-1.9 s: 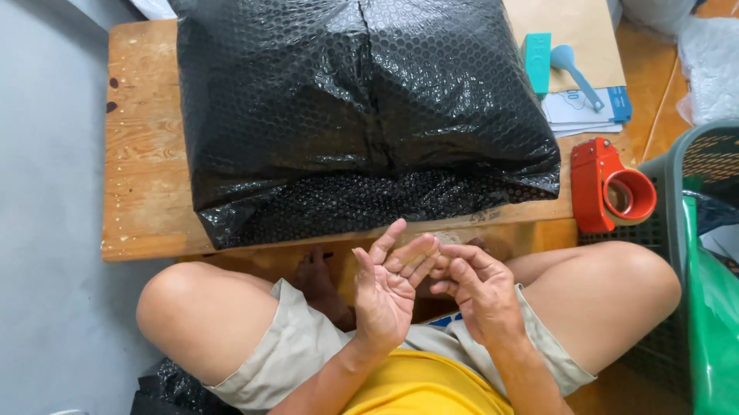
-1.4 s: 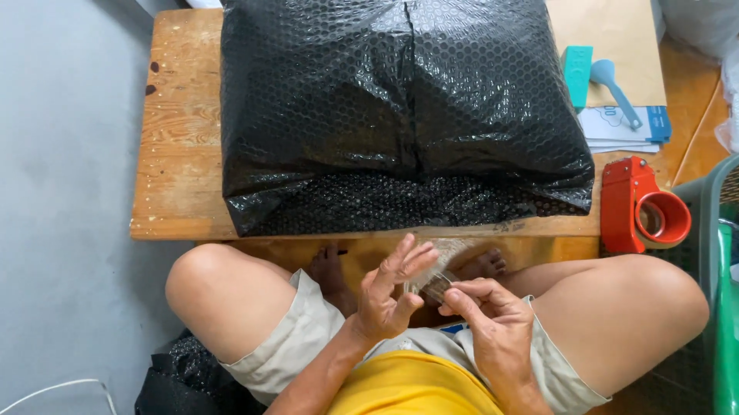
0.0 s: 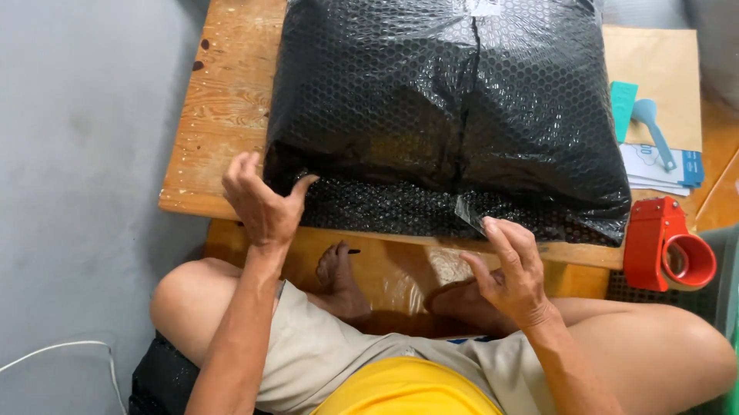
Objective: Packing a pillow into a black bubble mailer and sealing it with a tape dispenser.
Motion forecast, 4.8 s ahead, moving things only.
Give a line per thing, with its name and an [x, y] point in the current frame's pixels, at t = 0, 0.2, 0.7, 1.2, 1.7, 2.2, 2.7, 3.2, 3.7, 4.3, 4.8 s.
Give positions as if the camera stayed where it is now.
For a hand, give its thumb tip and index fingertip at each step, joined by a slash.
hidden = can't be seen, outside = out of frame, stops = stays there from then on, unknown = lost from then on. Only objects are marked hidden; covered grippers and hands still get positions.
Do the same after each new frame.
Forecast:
black bubble mailer with pillow: [450, 104] [450, 104] [461, 98] [461, 94] [463, 92] [459, 94] [461, 90] [461, 92] [463, 92] [460, 83] [461, 75]
strip of clear tape: [471, 214] [462, 214] [452, 198] [466, 194] [457, 197] [465, 199] [462, 198] [471, 172] [477, 167] [485, 122] [523, 111]
left hand: [318, 178]/[265, 154] [388, 230]/[378, 210] [431, 191]/[450, 180] [470, 166]/[491, 142] [464, 154]/[502, 155] [479, 187]/[478, 170] [482, 164]/[471, 164] [472, 164]/[479, 164] [410, 148]/[435, 117] [425, 164]/[418, 162] [436, 144]/[421, 147]
right hand: [459, 251]/[483, 224] [460, 247]/[478, 222] [456, 231]/[461, 209] [462, 227]/[476, 202] [461, 226]/[473, 206] [461, 226]/[476, 205] [463, 224]/[480, 203] [472, 205]/[491, 180] [477, 199]/[497, 168] [484, 164]/[507, 127] [512, 156]/[541, 118]

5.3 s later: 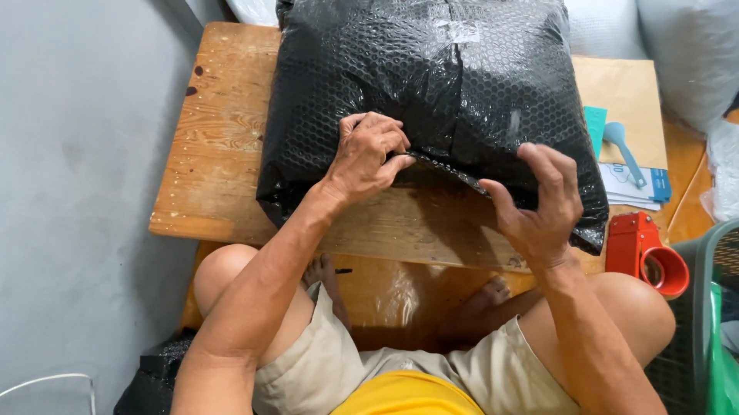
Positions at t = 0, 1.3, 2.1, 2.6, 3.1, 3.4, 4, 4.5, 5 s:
black bubble mailer with pillow: [430, 99] [409, 105] [421, 96] [427, 96] stops
left hand: [412, 159]/[401, 158] [411, 169]/[400, 164] [411, 164]/[392, 166] [416, 166]/[394, 170] [415, 163]/[396, 162] [417, 157]/[399, 146] [416, 147]/[395, 134] [418, 133]/[392, 135] [418, 132]/[394, 130]
right hand: [479, 175]/[527, 137] [419, 153]/[428, 160] [429, 168]/[458, 128] [437, 163]/[445, 164] [435, 149]/[449, 157] [437, 146]/[453, 157] [420, 141]/[479, 113] [425, 134]/[478, 107] [429, 140]/[478, 106]

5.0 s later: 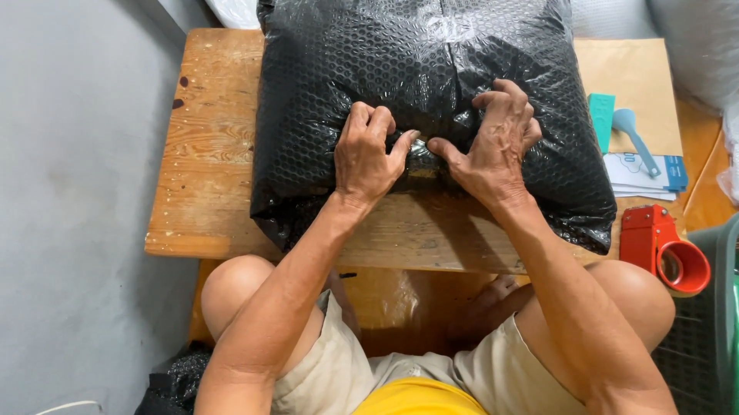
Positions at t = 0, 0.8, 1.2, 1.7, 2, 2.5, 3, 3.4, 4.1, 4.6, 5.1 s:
black bubble mailer with pillow: [427, 97] [428, 95] [429, 93] [430, 91] [429, 92] [431, 94] [434, 92] [431, 94] [435, 83] stops
left hand: [414, 134]/[389, 134] [401, 146]/[391, 127] [412, 155]/[394, 126] [412, 161]/[394, 121] [417, 157]/[394, 122] [408, 139]/[394, 125] [481, 173]/[488, 160] [487, 170]/[486, 167] [480, 176]/[483, 175] [481, 173]/[485, 171] [475, 172]/[475, 169]
right hand: [427, 142]/[475, 105] [431, 156]/[472, 101] [436, 163]/[475, 101] [424, 168]/[472, 98] [429, 166]/[470, 99] [459, 144]/[479, 99] [477, 204]/[494, 178] [518, 188]/[507, 184] [467, 145]/[487, 90] [470, 145]/[484, 78] [482, 158]/[489, 75]

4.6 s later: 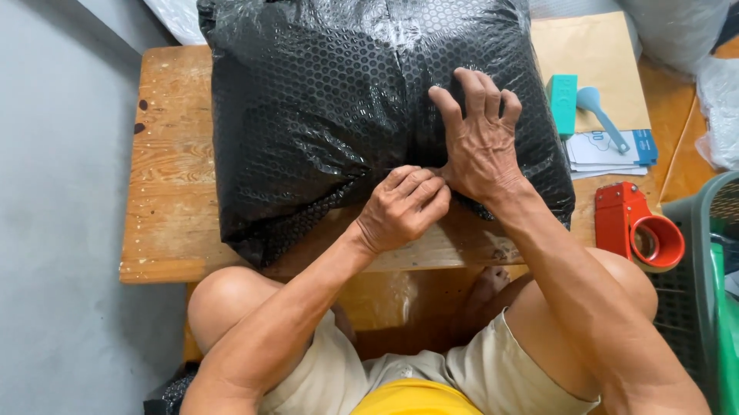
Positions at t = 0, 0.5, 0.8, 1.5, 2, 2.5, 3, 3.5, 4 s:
black bubble mailer with pillow: [383, 97] [382, 99] [381, 99] [375, 107] [372, 112] [369, 100] stops
left hand: [440, 190]/[443, 189] [437, 187]/[435, 186] [438, 185]/[437, 185] [432, 178]/[442, 174] [430, 171]/[438, 177] [425, 174]/[424, 157] [421, 178]/[411, 142] [418, 165]/[413, 147] [425, 167]/[415, 145]
right hand: [432, 155]/[434, 89] [446, 168]/[438, 85] [451, 173]/[440, 96] [482, 190]/[497, 112] [495, 203]/[509, 200] [492, 196]/[527, 140] [434, 191]/[476, 138] [439, 182]/[476, 146] [469, 172]/[496, 147]

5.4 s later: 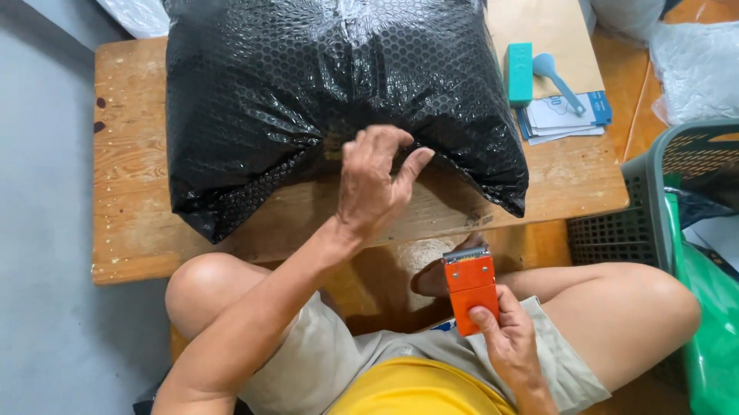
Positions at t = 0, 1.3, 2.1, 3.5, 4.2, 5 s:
red tape dispenser: [471, 292] [421, 301] [421, 297] [423, 297] [430, 291] [416, 297]
left hand: [433, 152]/[408, 139] [399, 267]/[413, 257] [388, 279]/[414, 250] [390, 262]/[390, 260] [394, 252]/[398, 280] [393, 260]/[393, 268]
right hand: [476, 310]/[474, 296] [434, 321]/[428, 299] [444, 306]/[427, 287] [442, 307]/[425, 289] [443, 305]/[431, 285] [428, 318]/[424, 308]

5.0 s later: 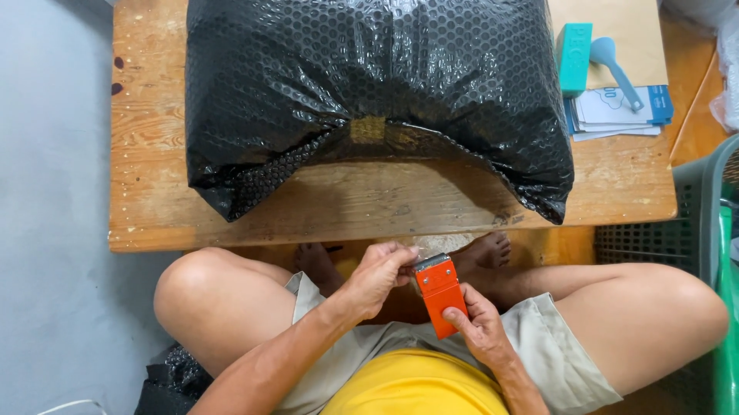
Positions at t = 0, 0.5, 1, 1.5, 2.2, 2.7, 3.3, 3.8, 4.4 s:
red tape dispenser: [440, 295] [437, 293] [443, 292] [440, 290] [435, 292] [439, 292] [439, 287] [635, 234] [650, 177]
strip of clear tape: hidden hidden hidden hidden [406, 240] [416, 251] [435, 248] [461, 245] [500, 223]
left hand: [415, 252]/[415, 261] [417, 250]/[414, 253] [423, 249]/[412, 248] [421, 246]/[405, 231] [402, 222]/[386, 208] [425, 254]/[412, 237] [459, 310]/[463, 296] [406, 247]/[432, 216] [367, 210]/[426, 191]
right hand: [445, 315]/[442, 304] [444, 312]/[441, 301] [440, 315]/[441, 299] [427, 322]/[441, 298] [424, 323]/[437, 310] [422, 313]/[437, 306] [436, 309]/[438, 309] [603, 249]/[625, 257] [556, 217]/[569, 206]

